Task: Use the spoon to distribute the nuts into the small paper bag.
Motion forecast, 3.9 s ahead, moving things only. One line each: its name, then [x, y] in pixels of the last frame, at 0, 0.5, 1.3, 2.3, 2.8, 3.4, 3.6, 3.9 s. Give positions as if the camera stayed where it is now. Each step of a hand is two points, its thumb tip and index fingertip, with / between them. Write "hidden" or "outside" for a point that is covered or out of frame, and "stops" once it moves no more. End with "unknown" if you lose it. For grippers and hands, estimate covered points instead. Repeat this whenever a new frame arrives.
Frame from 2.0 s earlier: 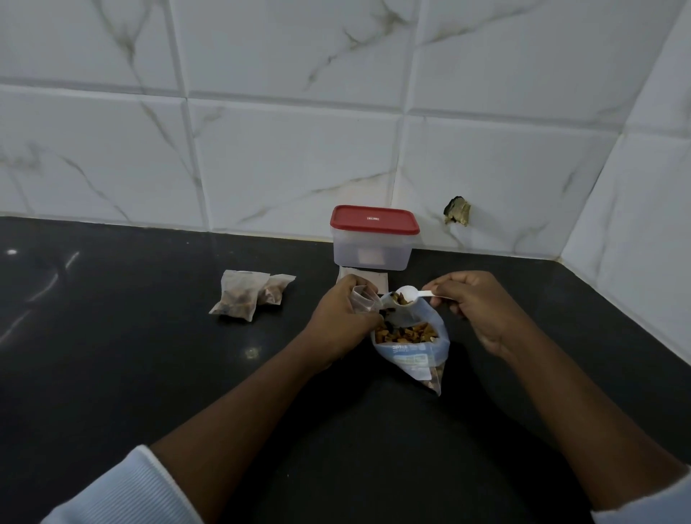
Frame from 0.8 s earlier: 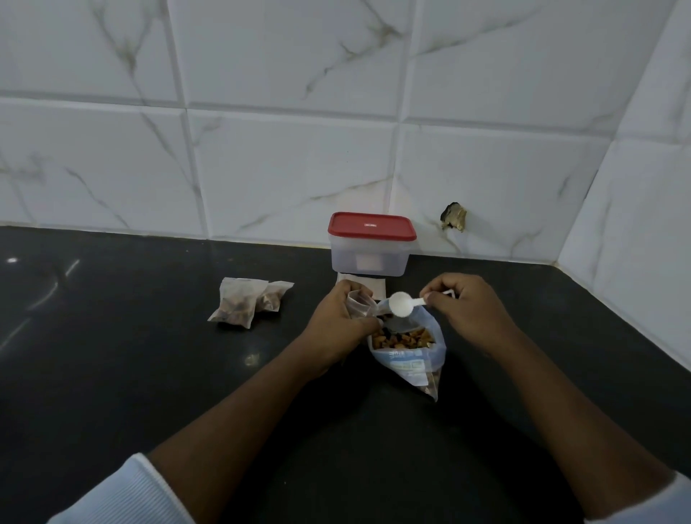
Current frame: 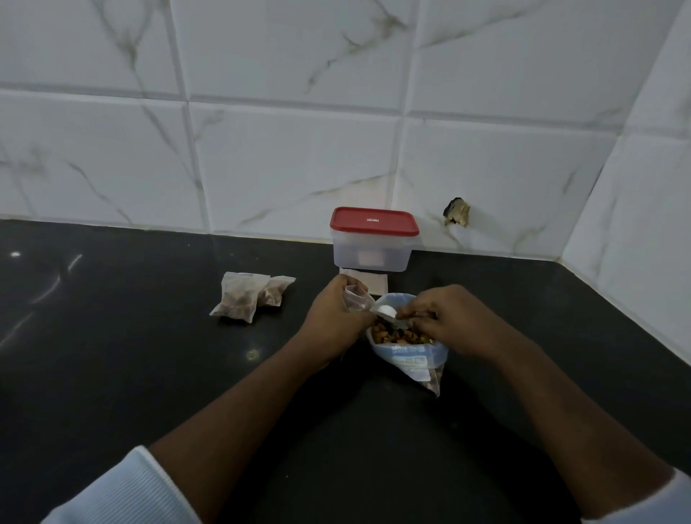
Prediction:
white plastic measuring spoon: [391, 312] [389, 307] [399, 311] [397, 316] [397, 321] [403, 283] [384, 291] [368, 297]
right hand: [410, 319]/[394, 313] [415, 309]/[396, 306] [418, 308]/[403, 310] [415, 305]/[402, 308] [418, 306]/[405, 311] [432, 286]/[419, 282] [415, 290]/[400, 287] [404, 307]/[382, 296]

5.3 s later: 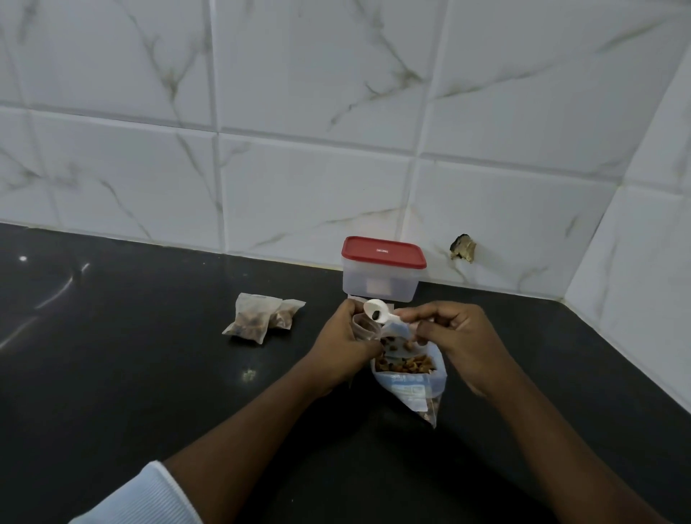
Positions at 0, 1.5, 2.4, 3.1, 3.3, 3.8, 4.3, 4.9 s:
white plastic measuring spoon: [384, 313] [423, 343] [453, 353] stops
small translucent paper bag: [365, 327] [353, 343] [340, 355] [351, 338] [347, 360] [358, 333] stops
left hand: [381, 344]/[375, 315] [354, 284]/[371, 304] [300, 281]/[333, 315] [317, 284]/[346, 318] [325, 290]/[353, 324] [356, 333]/[359, 320] [355, 321]/[360, 318] [353, 321]/[360, 320]
right hand: [418, 325]/[403, 317] [432, 328]/[431, 323] [359, 347]/[351, 344] [372, 337]/[364, 335] [365, 350]/[357, 351] [368, 330]/[376, 299] [385, 320]/[380, 322] [387, 321]/[384, 325]

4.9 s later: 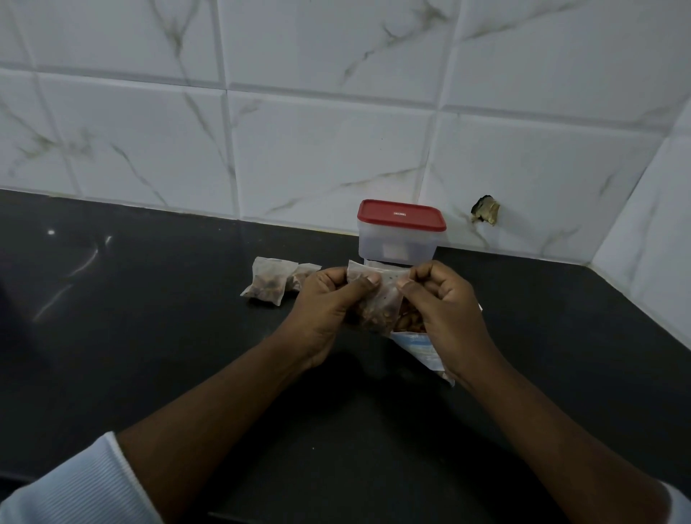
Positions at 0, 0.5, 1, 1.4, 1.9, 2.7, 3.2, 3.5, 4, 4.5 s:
small translucent paper bag: [378, 297] [378, 305] [378, 309] [379, 307] [382, 307] [384, 309] [383, 308] [379, 317] [375, 309] [363, 304]
left hand: [371, 281]/[377, 281] [372, 284]/[380, 285] [382, 295]/[384, 291] [376, 289]/[384, 289] [372, 286]/[379, 286] [369, 279]/[375, 286] [364, 276]/[372, 280] [377, 292]/[378, 292] [362, 283]/[362, 283] [348, 277]/[351, 279]
right hand: [406, 280]/[403, 285] [400, 287]/[396, 292] [395, 287]/[391, 293] [400, 284]/[394, 288] [393, 287]/[389, 290] [397, 286]/[394, 291] [392, 288]/[390, 295] [388, 293]/[387, 299] [396, 290]/[395, 297] [386, 299]/[402, 310]

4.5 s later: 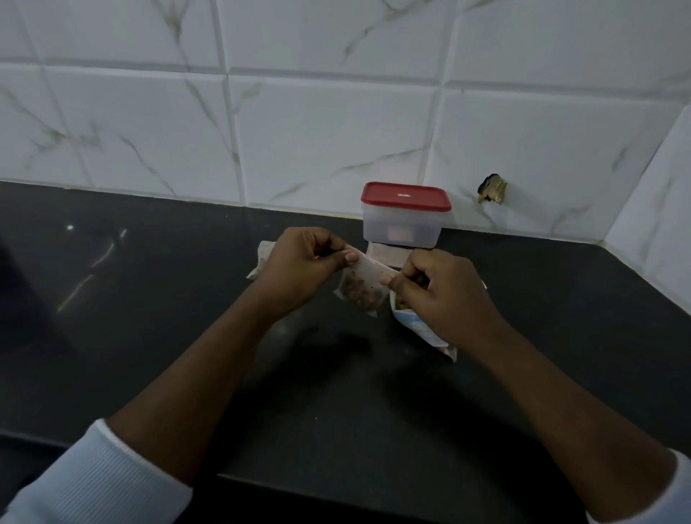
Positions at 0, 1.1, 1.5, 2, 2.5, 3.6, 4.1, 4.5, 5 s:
small translucent paper bag: [364, 282] [251, 264] stops
small translucent paper bag: [390, 255] [390, 255] [395, 255] [395, 258] [390, 220] [412, 263] [408, 251] [416, 254] [418, 255]
left hand: [349, 256]/[352, 257] [379, 244]/[386, 225] [373, 265]/[380, 235] [373, 263]/[383, 237] [364, 233]/[362, 206] [406, 242]/[402, 224] [381, 218]/[371, 208] [412, 246]/[411, 240] [411, 247]/[417, 237]
right hand: [387, 277]/[403, 288] [437, 253]/[442, 272] [429, 256]/[432, 274] [420, 263]/[423, 277] [426, 260]/[425, 266] [439, 246]/[430, 239] [444, 244]/[440, 236] [432, 251]/[421, 236] [425, 253]/[422, 237]

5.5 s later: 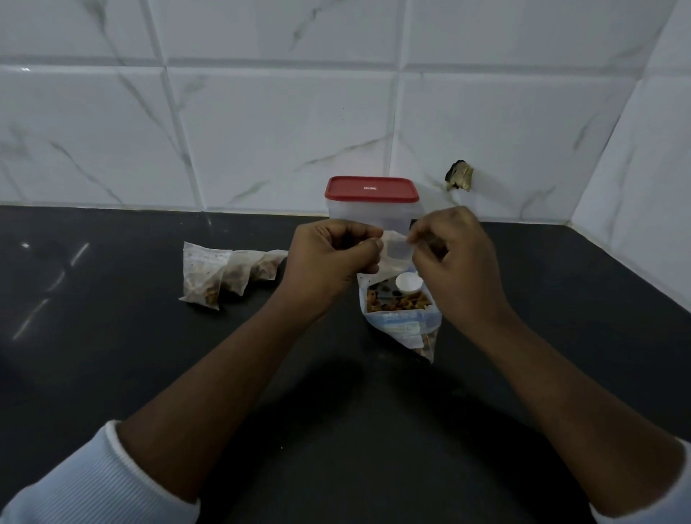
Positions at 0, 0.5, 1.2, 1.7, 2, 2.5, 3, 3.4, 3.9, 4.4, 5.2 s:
white plastic measuring spoon: [410, 283] [410, 283] [410, 283] [410, 283] [410, 283] [410, 283] [410, 283] [414, 275] [386, 270] [401, 274] [408, 285]
small translucent paper bag: [395, 252] [385, 268] [369, 248] [376, 236] [379, 232] [376, 261] [366, 252] [351, 259] [355, 247] [355, 252] [353, 265]
left hand: [374, 246]/[376, 237] [380, 248]/[384, 242] [341, 234]/[341, 226] [344, 243]/[333, 217] [345, 247]/[336, 221] [379, 279]/[384, 238] [381, 266]/[372, 240] [376, 272]/[358, 253] [369, 260]/[360, 243] [368, 264]/[358, 244] [369, 277]/[361, 256]
right hand: [423, 246]/[412, 240] [399, 252]/[390, 237] [397, 253]/[393, 243] [410, 241]/[408, 230] [413, 238]/[409, 227] [392, 259]/[382, 243] [415, 232]/[407, 222] [431, 281]/[427, 280] [402, 278]/[394, 273] [417, 271]/[409, 270] [420, 275]/[410, 282]

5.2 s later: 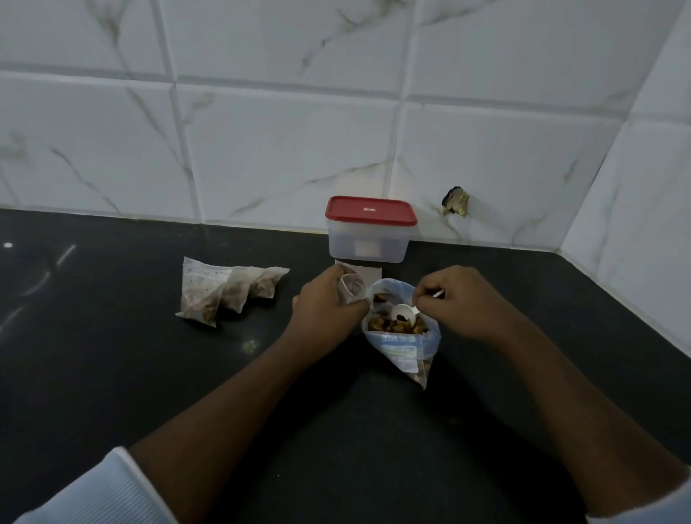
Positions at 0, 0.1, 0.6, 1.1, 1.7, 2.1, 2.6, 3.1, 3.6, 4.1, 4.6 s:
white plastic measuring spoon: [408, 312] [405, 313] [408, 306] [364, 303] [405, 296] [403, 311] [402, 288] [409, 296] [403, 305] [403, 309] [397, 304]
blue plastic packet of nuts: [403, 336] [403, 336] [403, 336] [403, 336] [398, 334] [395, 333] [396, 322] [397, 324] [394, 324] [391, 331] [391, 331]
left hand: [368, 300]/[361, 279] [373, 304]/[365, 283] [381, 311]/[370, 290] [379, 311]/[368, 294] [362, 301]/[355, 284] [358, 302]/[355, 284] [360, 300]/[356, 283] [363, 302]/[357, 283] [360, 301]/[355, 280] [363, 298]/[356, 281] [358, 294]/[353, 279]
right hand: [417, 300]/[408, 306] [417, 303]/[409, 310] [423, 302]/[418, 305] [385, 309]/[371, 299] [422, 297]/[408, 290] [418, 303]/[405, 306] [421, 287]/[410, 285] [426, 288]/[411, 287] [418, 297]/[404, 296] [417, 296]/[408, 299] [418, 298]/[409, 296]

